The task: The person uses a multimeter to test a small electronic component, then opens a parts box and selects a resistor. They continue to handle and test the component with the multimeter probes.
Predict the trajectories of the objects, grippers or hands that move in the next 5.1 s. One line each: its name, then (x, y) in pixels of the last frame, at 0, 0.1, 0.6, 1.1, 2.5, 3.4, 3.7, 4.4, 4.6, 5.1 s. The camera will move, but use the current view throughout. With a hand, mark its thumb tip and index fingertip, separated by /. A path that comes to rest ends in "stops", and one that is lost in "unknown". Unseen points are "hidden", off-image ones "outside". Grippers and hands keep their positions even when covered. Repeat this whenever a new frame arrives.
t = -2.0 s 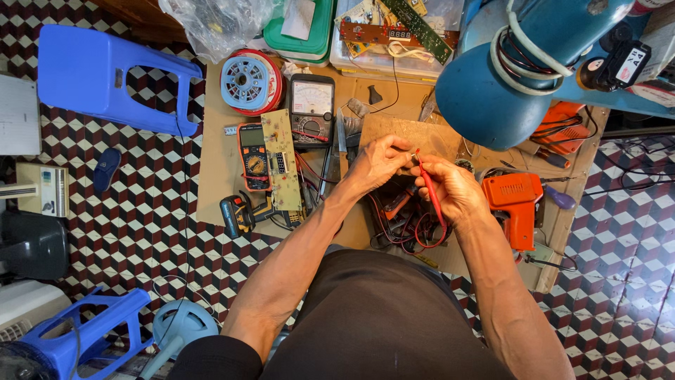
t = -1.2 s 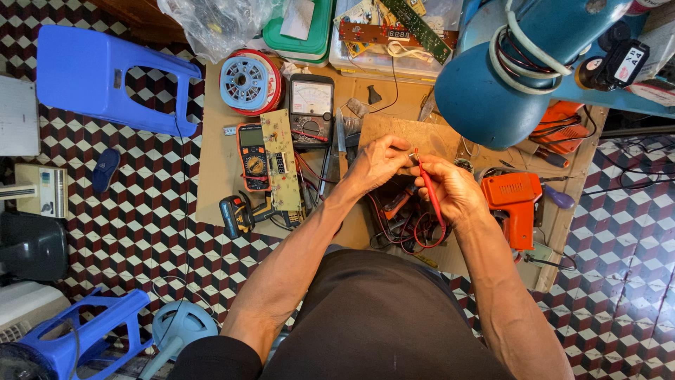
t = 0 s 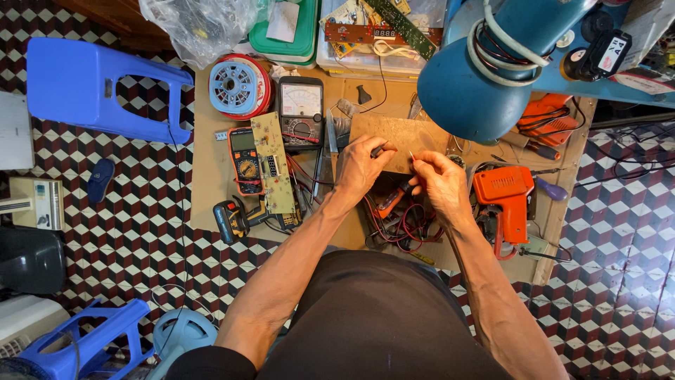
red multimeter probe: (417, 169) (416, 168) (409, 164) (405, 165) (405, 164) (405, 162) (407, 162) (403, 162) stops
left hand: (393, 154)/(390, 147) (392, 153)/(390, 148) (390, 158)/(387, 156) (392, 157)/(383, 153) (395, 157)/(388, 155) (396, 159)/(386, 157) (382, 146)/(376, 142) (384, 153)/(384, 142) stops
right hand: (418, 163)/(413, 158) (416, 161)/(411, 158) (409, 162)/(411, 160) (405, 163)/(406, 160) (408, 163)/(408, 159) (407, 164)/(408, 159) stops

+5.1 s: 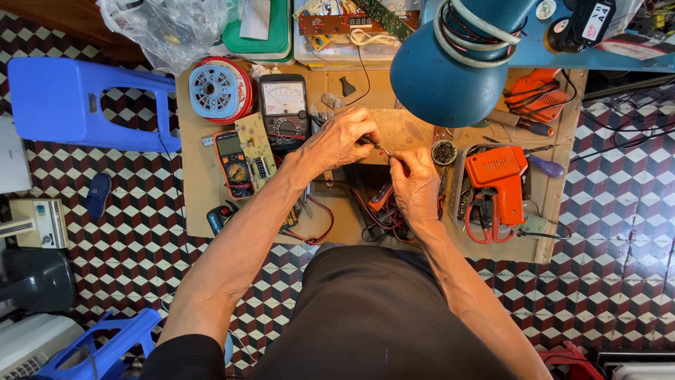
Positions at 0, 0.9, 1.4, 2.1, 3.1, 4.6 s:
tiny electronic component: (382, 152) (386, 153) (387, 153) (388, 153) (388, 154) (396, 150)
left hand: (369, 150)/(371, 140) (370, 151)/(373, 140) (371, 150)/(376, 140) (371, 150)/(377, 140) (372, 147)/(375, 133) (386, 142)/(375, 145)

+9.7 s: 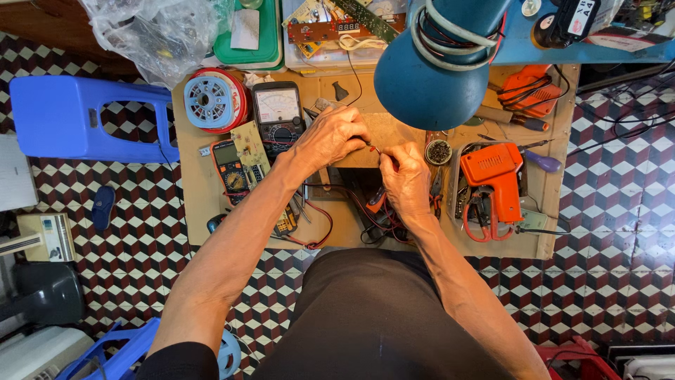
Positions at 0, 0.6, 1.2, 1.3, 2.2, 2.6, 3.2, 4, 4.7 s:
red multimeter probe: (382, 155) (383, 154) (383, 154) (383, 154) (425, 163) (399, 169) (376, 160) (411, 181) (437, 196)
black multimeter probe: (359, 137) (357, 137) (355, 139) (356, 140) (333, 166) (321, 182) hidden hidden hidden
left hand: (363, 149)/(365, 140) (364, 148)/(366, 140) (364, 150)/(364, 142) (364, 149)/(364, 141) (343, 156)/(338, 156) (335, 168)/(333, 171) (312, 179)/(314, 175) (470, 136)/(492, 112) (417, 176)/(415, 143)
right hand: (383, 155)/(384, 152) (384, 156)/(385, 152) (383, 156)/(384, 152) (383, 156)/(384, 152) (415, 175)/(417, 172) (382, 184)/(386, 175) (360, 171)/(358, 169) (475, 138)/(468, 135) (546, 23)/(544, 19)

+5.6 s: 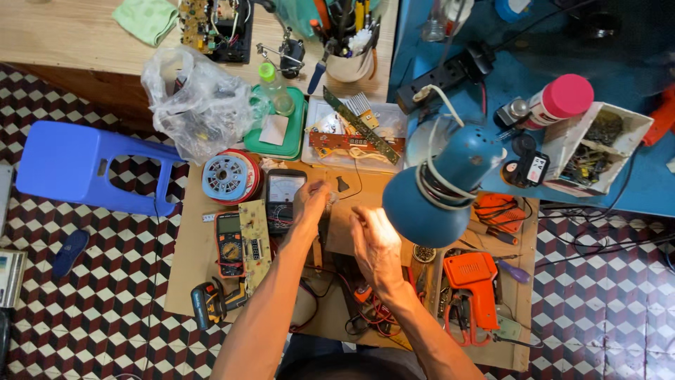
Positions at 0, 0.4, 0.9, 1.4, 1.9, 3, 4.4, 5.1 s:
bunch of brown, green and yellow circuit boards: (355, 137) (361, 129) (369, 136) (368, 134) (353, 153) (146, 273) (232, 256) (232, 256)
long yellow circuit board with display: (256, 245) (256, 245) (256, 245) (256, 245) (256, 245) (238, 269) (321, 288) (321, 288)
left hand: (329, 183)/(324, 182) (327, 175)/(320, 169) (335, 140)/(321, 148) (339, 134)/(329, 145) (321, 167)/(328, 160) (106, 291)/(113, 281) (326, 191)/(324, 186) (384, 132)/(383, 126)
right hand: (355, 220)/(356, 209) (361, 149)/(376, 117) (368, 157)/(372, 140) (367, 161)/(373, 142) (352, 192)/(347, 175) (214, 297)/(221, 281) (342, 310)/(353, 292) (396, 310)/(397, 299)

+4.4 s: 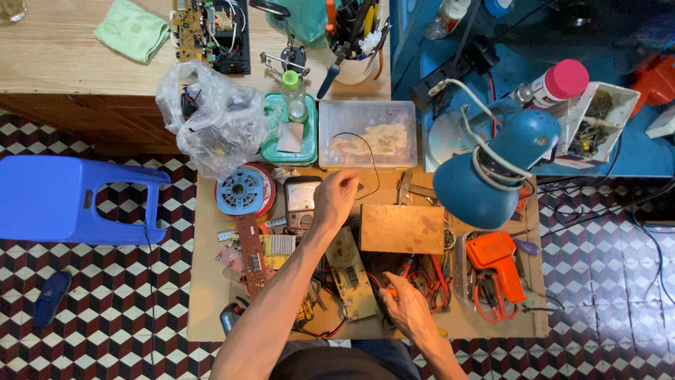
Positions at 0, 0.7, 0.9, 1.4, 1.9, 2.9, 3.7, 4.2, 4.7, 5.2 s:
long yellow circuit board with display: (350, 274) (350, 274) (350, 274) (350, 274) (350, 274) (350, 274) (346, 279) (345, 277) (349, 287) (351, 300)
left hand: (356, 180)/(352, 175) (396, 120)/(394, 115) (391, 133)/(387, 127) (356, 200)/(349, 189) (337, 222)/(334, 215) (304, 251)/(305, 251) (317, 277)/(315, 265) (250, 256)/(249, 250) (305, 236)/(302, 230) (380, 255)/(374, 251)
right hand: (384, 292)/(390, 274) (435, 284)/(432, 275) (433, 277)/(430, 268) (398, 296)/(394, 283) (383, 321)/(381, 306) (370, 342)/(373, 325) (362, 336)/(366, 320) (360, 327)/(364, 313) (360, 324)/(364, 310) (393, 286)/(386, 278)

